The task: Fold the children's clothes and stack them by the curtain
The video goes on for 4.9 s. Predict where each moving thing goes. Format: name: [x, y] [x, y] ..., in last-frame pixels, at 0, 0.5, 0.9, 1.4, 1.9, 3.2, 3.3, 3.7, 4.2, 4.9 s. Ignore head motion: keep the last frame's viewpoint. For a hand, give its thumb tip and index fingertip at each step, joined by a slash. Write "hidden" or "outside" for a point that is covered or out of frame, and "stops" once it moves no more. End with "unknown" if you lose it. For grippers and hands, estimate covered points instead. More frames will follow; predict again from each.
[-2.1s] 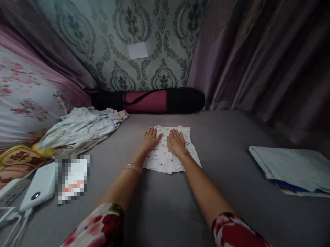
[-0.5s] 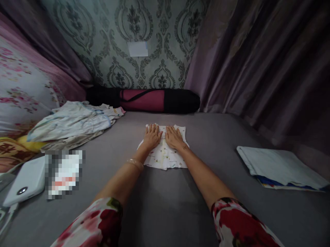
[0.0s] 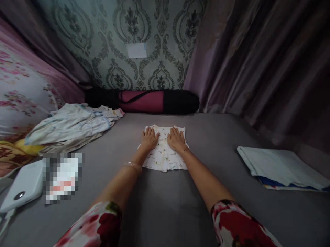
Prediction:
white patterned baby shirt: [163, 148] [163, 148] [163, 148] [163, 148] [164, 149] [165, 135] stops
left hand: [159, 133]/[153, 128] [157, 133]/[153, 128] [153, 132]/[148, 128] [141, 152]/[135, 143] [137, 166]/[142, 156] [145, 130]/[147, 129] [145, 129]/[147, 129] [145, 129]/[143, 130] [165, 133]/[165, 131] [158, 135]/[155, 129]
right hand: [169, 134]/[172, 128] [174, 133]/[178, 128] [179, 131]/[183, 127] [189, 151]/[188, 145] [195, 171]/[185, 159] [185, 130]/[185, 131] [185, 130]/[185, 131] [186, 129]/[186, 131] [166, 135]/[164, 130] [170, 136]/[171, 129]

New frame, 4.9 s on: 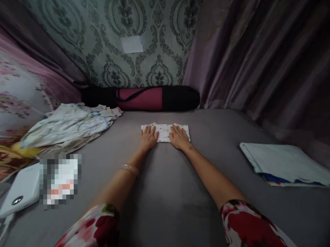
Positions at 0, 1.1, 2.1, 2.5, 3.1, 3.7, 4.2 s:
left hand: [158, 133]/[154, 127] [148, 134]/[145, 127] [152, 129]/[149, 124] [155, 132]/[151, 128] [162, 135]/[161, 130] [146, 128]/[146, 123] [141, 128]/[141, 124]
right hand: [170, 134]/[171, 127] [180, 133]/[181, 127] [177, 130]/[180, 124] [173, 133]/[175, 127] [169, 134]/[170, 128] [161, 131]/[164, 125] [159, 131]/[162, 125]

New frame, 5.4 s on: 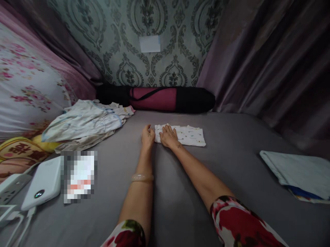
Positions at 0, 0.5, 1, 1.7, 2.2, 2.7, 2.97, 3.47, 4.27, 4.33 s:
left hand: [151, 128]/[151, 125] [150, 129]/[150, 125] [150, 129]/[151, 125] [154, 129]/[154, 126] [167, 133]/[170, 128] [169, 134]/[168, 129] [170, 134]/[167, 129] [162, 131]/[164, 126] stops
right hand: [160, 132]/[163, 126] [154, 137]/[154, 129] [156, 134]/[157, 128] [168, 133]/[169, 128] [180, 136]/[181, 130] [191, 132]/[191, 127] [190, 133]/[189, 128] [195, 131]/[191, 127] [194, 131]/[193, 129] [195, 131]/[193, 129]

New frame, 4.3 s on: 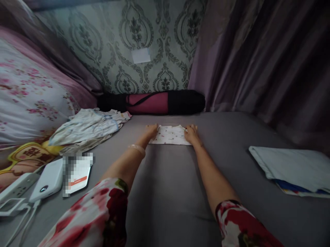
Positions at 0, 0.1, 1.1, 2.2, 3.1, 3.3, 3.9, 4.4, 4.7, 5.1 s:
white patterned baby shirt: [171, 135] [171, 136] [174, 132] [169, 155] stops
left hand: [157, 133]/[158, 129] [157, 132]/[158, 129] [150, 129]/[153, 128] [166, 156]/[170, 150] [194, 163]/[194, 153] [195, 164]/[195, 153] [166, 149]/[167, 143] [167, 153]/[167, 145] [164, 150]/[164, 143] [165, 150]/[165, 143]
right hand: [186, 131]/[185, 130] [186, 132]/[185, 130] [200, 133]/[196, 130] [175, 158]/[172, 148] [196, 140]/[193, 141] [191, 142]/[189, 141] [174, 147]/[173, 139] [170, 153]/[169, 144] [168, 153]/[167, 143] [170, 152]/[170, 142]

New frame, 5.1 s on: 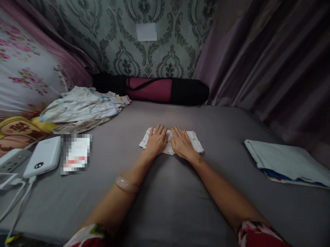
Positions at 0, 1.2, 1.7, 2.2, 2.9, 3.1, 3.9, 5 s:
left hand: [167, 136]/[167, 129] [164, 135]/[162, 129] [159, 135]/[156, 129] [152, 129]/[152, 125] [149, 129]/[150, 125] [148, 129]/[149, 125] [143, 128]/[146, 124] [149, 128]/[152, 124]
right hand: [172, 138]/[172, 129] [179, 137]/[182, 130] [184, 136]/[187, 130] [181, 137]/[184, 130] [170, 140]/[170, 132] [170, 140]/[170, 132] [154, 137]/[157, 130] [161, 137]/[163, 129]

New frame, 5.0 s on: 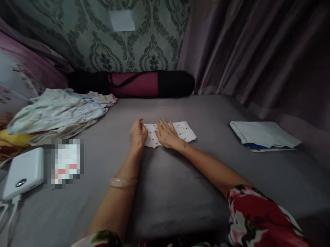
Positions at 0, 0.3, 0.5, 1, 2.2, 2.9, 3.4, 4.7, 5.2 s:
white patterned baby shirt: [166, 134] [166, 134] [166, 134] [167, 135] [230, 131] [281, 129] [267, 132] [237, 126] hidden
left hand: [142, 124]/[144, 120] [155, 129]/[156, 125] [154, 130]/[152, 125] [146, 130]/[141, 134] [211, 122]/[207, 117] [258, 124]/[259, 120] [249, 132]/[246, 129] [143, 131]/[145, 132] [146, 136]/[147, 134]
right hand: [155, 131]/[156, 123] [159, 132]/[159, 126] [163, 133]/[163, 125] [191, 130]/[191, 131] [245, 127]/[245, 122] [302, 124]/[294, 118] [292, 133]/[289, 128] unknown

